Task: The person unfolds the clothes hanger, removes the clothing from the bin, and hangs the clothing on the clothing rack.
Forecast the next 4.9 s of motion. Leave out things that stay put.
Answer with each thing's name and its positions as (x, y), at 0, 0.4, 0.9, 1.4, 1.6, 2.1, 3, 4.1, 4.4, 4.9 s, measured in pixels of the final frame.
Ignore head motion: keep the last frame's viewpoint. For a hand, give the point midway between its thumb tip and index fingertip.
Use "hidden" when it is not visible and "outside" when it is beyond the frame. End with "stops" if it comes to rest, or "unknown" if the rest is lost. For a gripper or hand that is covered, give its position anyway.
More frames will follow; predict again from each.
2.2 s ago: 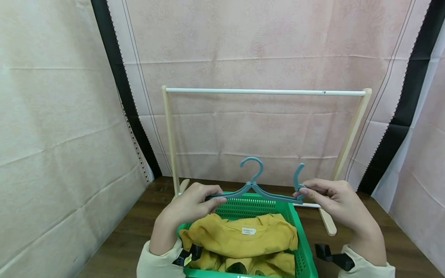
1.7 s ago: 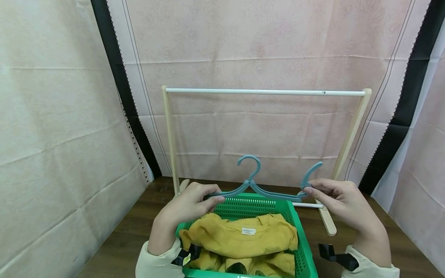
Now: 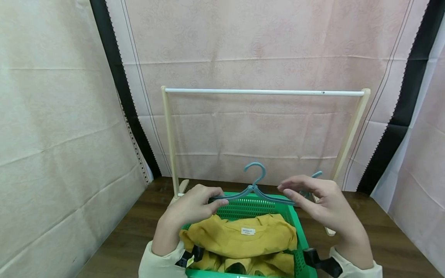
blue folding clothes hanger: (252, 188) (255, 190) (253, 188) (252, 185) (250, 182) (254, 183) (298, 186) (298, 193) stops
left hand: (224, 205) (227, 206) (225, 204) (224, 202) (223, 199) (226, 201) (208, 220) (210, 211) (210, 205) (211, 199)
right hand: (285, 190) (273, 192) (277, 192) (283, 192) (286, 191) (279, 194) (309, 202) (311, 206) (312, 208) (313, 210)

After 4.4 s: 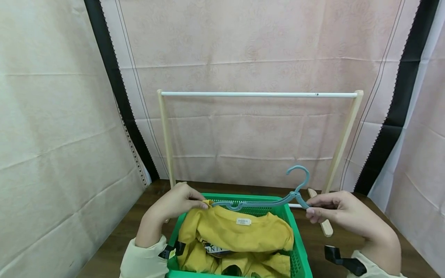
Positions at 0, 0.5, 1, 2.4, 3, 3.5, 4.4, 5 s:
blue folding clothes hanger: (295, 195) (294, 194) (289, 188) (262, 190) (261, 190) (263, 185) (246, 188) (244, 186)
left hand: (207, 207) (207, 201) (213, 201) (225, 204) (225, 204) (224, 201) (237, 198) (235, 193)
right hand: (307, 210) (308, 211) (301, 205) (276, 203) (274, 203) (275, 199) (257, 200) (255, 198)

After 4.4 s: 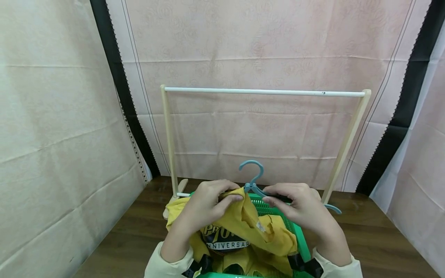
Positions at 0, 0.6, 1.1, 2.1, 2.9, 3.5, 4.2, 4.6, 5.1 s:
blue folding clothes hanger: (250, 186) (248, 184) (249, 183) (241, 185) (234, 178) (228, 173) (214, 167) (206, 167) (207, 173)
yellow printed T-shirt: (235, 238) (234, 238) (234, 238) (231, 238) (228, 236) (226, 235) (224, 234) (224, 234) (230, 232)
left hand: (241, 196) (239, 191) (233, 195) (237, 195) (232, 187) (227, 184) (214, 179) (208, 178) (205, 185)
right hand: (262, 199) (259, 197) (261, 196) (257, 199) (243, 216) (243, 219) (266, 219) (284, 203) (299, 198)

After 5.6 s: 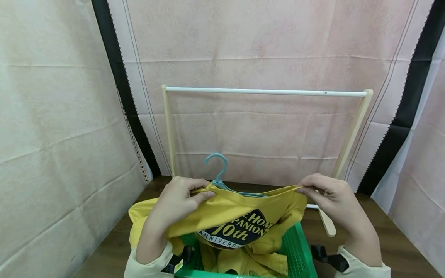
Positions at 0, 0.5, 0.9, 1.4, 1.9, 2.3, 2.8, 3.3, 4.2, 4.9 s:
blue folding clothes hanger: (218, 182) (225, 182) (223, 178) (232, 183) (234, 182) (249, 195) (242, 189) (245, 184) (250, 187) (253, 183)
yellow printed T-shirt: (232, 232) (232, 240) (232, 241) (233, 245) (233, 246) (235, 246) (236, 246) (238, 246) (239, 243) (238, 242)
left hand: (213, 194) (221, 193) (220, 190) (227, 194) (230, 194) (241, 204) (236, 202) (230, 200) (242, 196) (248, 197)
right hand: (297, 192) (271, 194) (284, 195) (279, 197) (272, 195) (259, 198) (270, 200) (279, 202) (252, 200) (254, 197)

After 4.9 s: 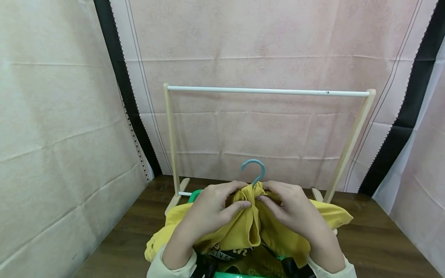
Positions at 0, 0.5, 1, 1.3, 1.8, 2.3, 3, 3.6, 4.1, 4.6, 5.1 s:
blue folding clothes hanger: (254, 183) (250, 182) (253, 179) (253, 180) (254, 181) (253, 177) (276, 136) (278, 113) (282, 109) stops
yellow printed T-shirt: (240, 242) (240, 243) (241, 242) (240, 240) (240, 241) (242, 237) (251, 204) (255, 183) stops
left hand: (250, 196) (248, 196) (248, 190) (230, 190) (227, 196) (226, 190) (226, 190) (223, 193) stops
right hand: (256, 197) (262, 199) (276, 203) (281, 201) (282, 201) (289, 198) (307, 158) (310, 131) stops

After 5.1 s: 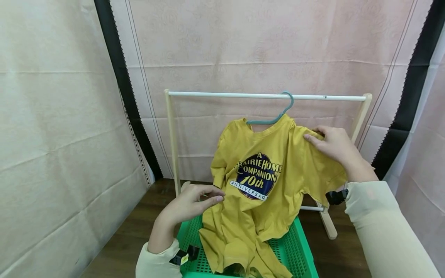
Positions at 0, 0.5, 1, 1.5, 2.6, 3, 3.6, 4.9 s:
left hand: (223, 199) (224, 200) (225, 199) (223, 200) (220, 197) (217, 197) (211, 182) (213, 198)
right hand: (307, 134) (304, 133) (303, 132) (289, 139) (276, 211) (284, 216) (297, 197) (280, 202)

